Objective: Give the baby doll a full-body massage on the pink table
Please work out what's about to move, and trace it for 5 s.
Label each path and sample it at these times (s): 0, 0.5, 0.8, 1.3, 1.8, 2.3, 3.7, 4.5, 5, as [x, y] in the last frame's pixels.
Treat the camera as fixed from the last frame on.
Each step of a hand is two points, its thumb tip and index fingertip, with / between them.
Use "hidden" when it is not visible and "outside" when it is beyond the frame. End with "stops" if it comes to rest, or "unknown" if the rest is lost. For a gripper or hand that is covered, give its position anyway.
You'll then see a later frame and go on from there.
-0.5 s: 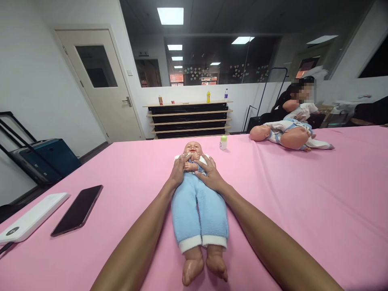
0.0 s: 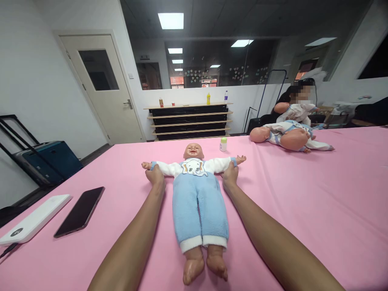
left hand: [158, 165]/[156, 164] [170, 155]/[166, 150] [188, 159]/[194, 154] [156, 167]/[155, 164] [172, 156]/[169, 150] [180, 153]/[178, 152] [165, 191]/[164, 191] [181, 157]/[178, 156] [173, 150]/[171, 148]
right hand: [233, 162]/[233, 159] [214, 162]/[217, 149] [203, 172]/[196, 163] [236, 164]/[238, 161] [220, 158]/[227, 151] [208, 150]/[211, 152] [231, 185]/[233, 183] [208, 153]/[211, 154] [217, 147]/[219, 146]

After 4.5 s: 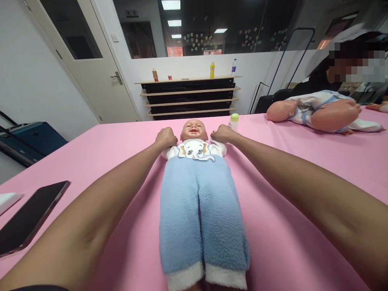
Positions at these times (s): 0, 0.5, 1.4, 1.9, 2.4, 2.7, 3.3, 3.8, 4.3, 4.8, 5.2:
baby doll in blue and white outfit: [198, 179] [198, 180] [198, 188] [197, 179] [198, 177] [197, 183] [198, 185] [198, 177] [198, 177] [197, 181] [196, 181]
left hand: [177, 140]/[172, 139] [162, 130]/[160, 128] [142, 173]/[137, 159] [175, 137]/[171, 136] [167, 128]/[166, 127] [156, 157]/[152, 142] [153, 177]/[148, 165] [174, 138]/[172, 137] [173, 136]/[171, 135] [153, 173]/[148, 163] [153, 185]/[151, 174]
right hand: [213, 135]/[217, 137] [228, 125]/[231, 125] [254, 170]/[256, 155] [217, 130]/[221, 130] [221, 128]/[225, 129] [248, 155]/[249, 141] [253, 171]/[254, 163] [220, 127]/[223, 128] [220, 130]/[222, 130] [250, 157]/[248, 146] [248, 181]/[247, 174]

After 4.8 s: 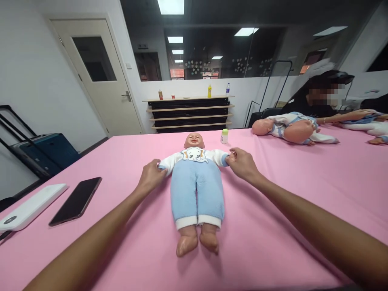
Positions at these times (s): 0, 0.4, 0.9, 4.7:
left hand: [167, 168]/[163, 162] [166, 177]/[165, 170] [191, 222]/[185, 201] [158, 218]/[157, 214]
right hand: [230, 157]/[230, 151] [230, 174]/[230, 170] [241, 166]/[242, 164] [237, 146]/[239, 148]

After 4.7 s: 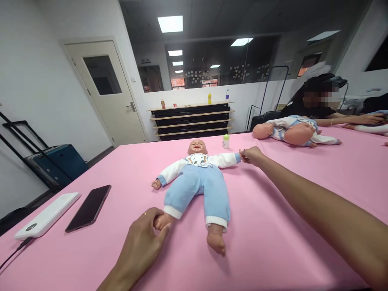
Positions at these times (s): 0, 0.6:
left hand: [167, 222]/[166, 218] [190, 180]/[189, 176]
right hand: [238, 151]/[241, 152] [212, 143]/[216, 141]

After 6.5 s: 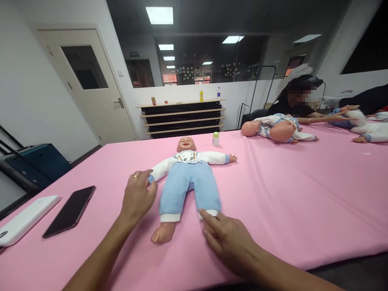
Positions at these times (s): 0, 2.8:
left hand: [155, 179]/[151, 173] [197, 150]/[196, 147]
right hand: [210, 228]/[202, 208] [197, 171]/[193, 173]

